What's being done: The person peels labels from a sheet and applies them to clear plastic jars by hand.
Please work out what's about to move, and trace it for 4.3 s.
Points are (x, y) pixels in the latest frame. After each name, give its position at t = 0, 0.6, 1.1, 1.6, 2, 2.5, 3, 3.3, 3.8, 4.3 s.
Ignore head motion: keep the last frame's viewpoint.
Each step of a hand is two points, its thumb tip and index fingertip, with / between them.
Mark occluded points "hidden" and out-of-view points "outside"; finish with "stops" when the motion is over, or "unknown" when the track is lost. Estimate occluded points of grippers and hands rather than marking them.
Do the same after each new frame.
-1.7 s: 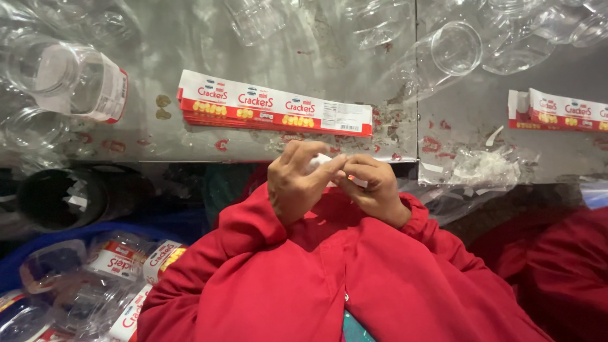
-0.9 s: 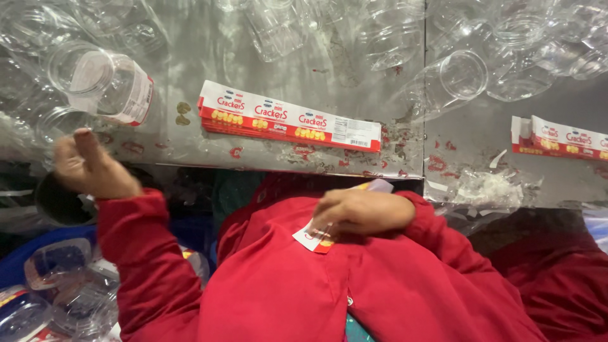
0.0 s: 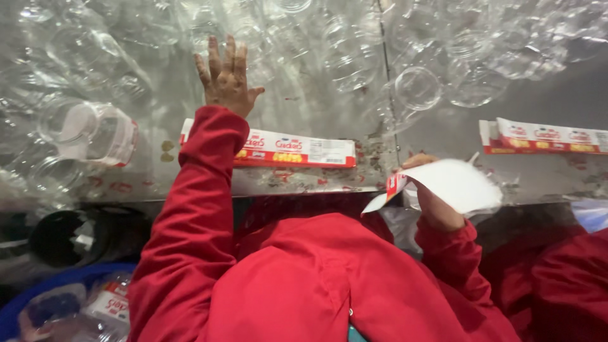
clear plastic jar: hidden (271, 90) (317, 196) (318, 221) (297, 189) (304, 191) (309, 195) (311, 194) (323, 159) (330, 172)
red and white Crackers label: (437, 182) (405, 199) (399, 173) (359, 172) (367, 164) (323, 194) (317, 196) (322, 179) (331, 163) (339, 177)
left hand: (264, 88)/(241, 44) (282, 108)/(262, 53) (303, 188)/(306, 153) (339, 213)/(352, 167) (297, 186)/(296, 146) (282, 178)/(301, 152) (297, 190)/(303, 154) (285, 183)/(289, 168) (307, 188)/(294, 182) (318, 202)/(302, 192)
right hand: (421, 174)/(411, 166) (395, 187)/(390, 172) (392, 172)/(386, 156) (367, 175)/(365, 172) (392, 166)/(394, 164) (353, 192)/(345, 184) (348, 196)/(345, 189) (331, 203)/(340, 163) (334, 188)/(330, 177) (349, 165)/(344, 152)

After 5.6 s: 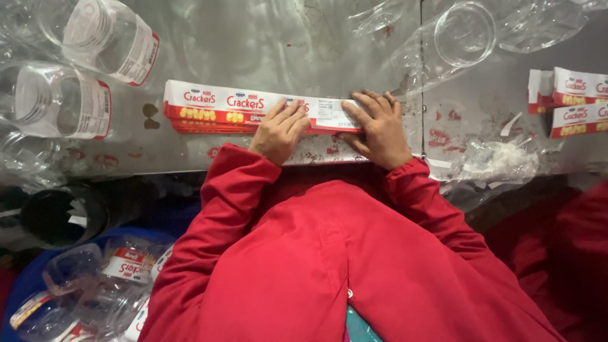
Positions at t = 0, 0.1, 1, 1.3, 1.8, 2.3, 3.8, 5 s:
red and white Crackers label: (261, 106) (262, 107) (305, 133) (313, 132) (321, 134) (326, 131) (341, 168) (333, 191)
left hand: (303, 129)/(305, 118) (300, 127)/(302, 120) (301, 139)/(296, 134) (321, 162)/(317, 152) (284, 133)/(290, 140) (291, 150)/(298, 154) (341, 170)/(341, 151) (63, 134)/(79, 152)
right hand: (342, 137)/(346, 104) (341, 139)/(347, 105) (329, 166)/(328, 163) (327, 174)/(327, 166) (328, 181)/(330, 177) (336, 178)/(333, 177) (337, 175)/(337, 171) (340, 213)/(320, 217)

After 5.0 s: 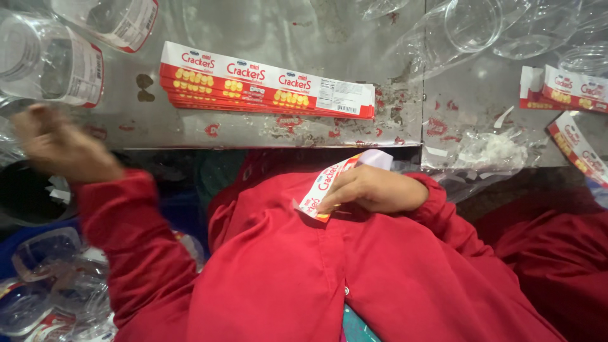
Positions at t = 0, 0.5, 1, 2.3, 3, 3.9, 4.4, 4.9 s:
red and white Crackers label: (334, 182) (321, 193) (389, 141) (334, 140) (333, 158) (316, 133) (338, 168) (233, 18)
clear plastic jar: hidden hidden hidden (314, 160) (312, 153) (329, 188) (357, 211) (252, 43)
left hand: (47, 108)/(65, 129) (17, 149)/(23, 154) (344, 66)/(347, 31) (275, 115)/(306, 96) (303, 151)/(305, 98) (250, 127)/(267, 132) (229, 212)/(242, 177) (216, 138)/(194, 133)
right hand: (340, 205)/(319, 208) (343, 188)/(326, 178) (394, 123)/(398, 119) (357, 129)/(355, 118) (350, 153)/(349, 148) (384, 167)/(491, 188) (428, 222)/(497, 139) (338, 170)/(362, 108)

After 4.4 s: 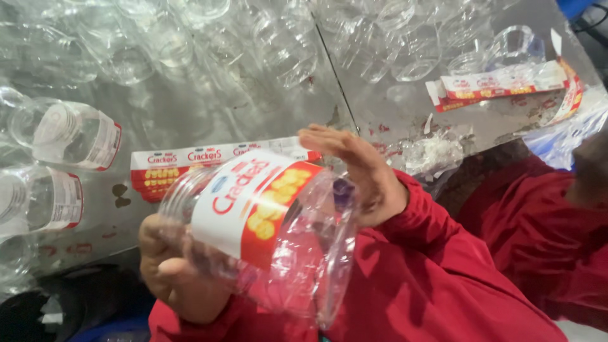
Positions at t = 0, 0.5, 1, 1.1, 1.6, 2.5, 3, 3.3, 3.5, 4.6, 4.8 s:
red and white Crackers label: (257, 201) (145, 119) (290, 148) (295, 158) (293, 168) (135, 105) (138, 119) stops
clear plastic jar: (264, 228) (149, 135) (275, 155) (282, 164) (280, 173) (109, 105) (121, 113) stops
red and white Crackers label: hidden hidden hidden hidden (214, 156) (214, 156) (215, 160) (212, 162) (219, 175) (229, 177) (238, 186)
left hand: (168, 267)/(182, 237) (151, 211)/(131, 214) (272, 190)/(257, 192) (275, 195)/(261, 196) (281, 202)/(267, 202) (129, 111)/(117, 100) (257, 170)/(256, 156) (251, 165)/(248, 165) (261, 176)/(253, 176) (274, 192)/(270, 190) (192, 179)/(206, 186)
right hand: (341, 219)/(342, 141) (281, 205)/(279, 150) (307, 179)/(305, 170) (306, 171)/(310, 164) (293, 163)/(304, 161) (323, 135)/(327, 119) (294, 165)/(289, 135) (302, 165)/(290, 138) (292, 182)/(292, 145) (279, 206)/(282, 204) (279, 209)/(275, 204)

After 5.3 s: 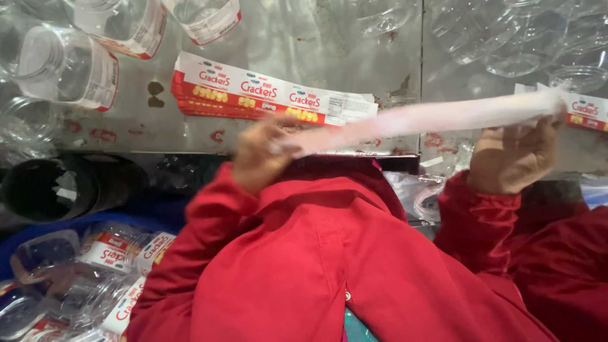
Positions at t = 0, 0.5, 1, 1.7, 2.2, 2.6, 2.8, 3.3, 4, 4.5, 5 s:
red and white Crackers label: (418, 119) (344, 165) (348, 170) (347, 170) (322, 162) (313, 174) (296, 189) (290, 224) (309, 112) (324, 166) (324, 174)
left hand: (300, 146)/(293, 117) (334, 151)/(333, 144) (342, 160)/(344, 146) (342, 164)/(342, 149) (315, 159)/(314, 152) (315, 153)/(313, 151) (233, 111)/(232, 112) (55, 167)/(34, 175) (301, 175)/(294, 146) (318, 167)/(314, 163) (319, 163)/(321, 152)
right hand: (543, 121)/(556, 106) (343, 166)/(341, 155) (339, 168)/(339, 161) (336, 172)/(336, 162) (331, 172)/(330, 166) (324, 173)/(326, 169) (327, 200)/(318, 203) (307, 220)/(277, 205) (341, 131)/(349, 133) (342, 141)/(344, 115) (329, 151)/(326, 136)

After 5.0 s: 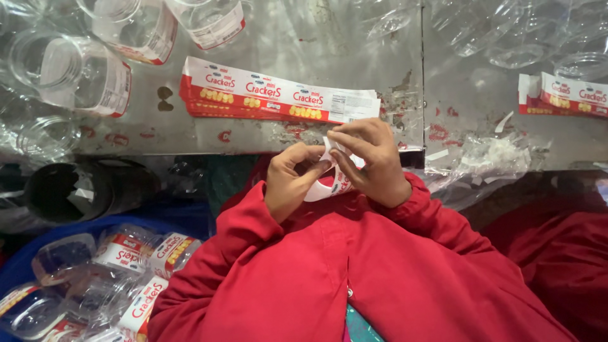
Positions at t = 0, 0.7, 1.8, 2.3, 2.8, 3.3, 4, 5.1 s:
red and white Crackers label: (333, 173) (338, 172) (330, 176) (341, 169) (357, 167) (363, 169) (391, 221) (440, 158)
left hand: (327, 163)/(328, 151) (330, 170)/(329, 146) (329, 174)/(332, 158) (324, 169)/(325, 149) (350, 170)/(360, 150) (366, 169)/(377, 150) (405, 196)/(402, 199) (316, 66)/(311, 69)
right hand: (337, 150)/(334, 136) (359, 143)/(355, 133) (339, 161)/(335, 148) (441, 115)/(429, 114) (384, 153)/(393, 145) (381, 158)/(394, 151) (448, 185)/(461, 158) (454, 154)/(454, 142)

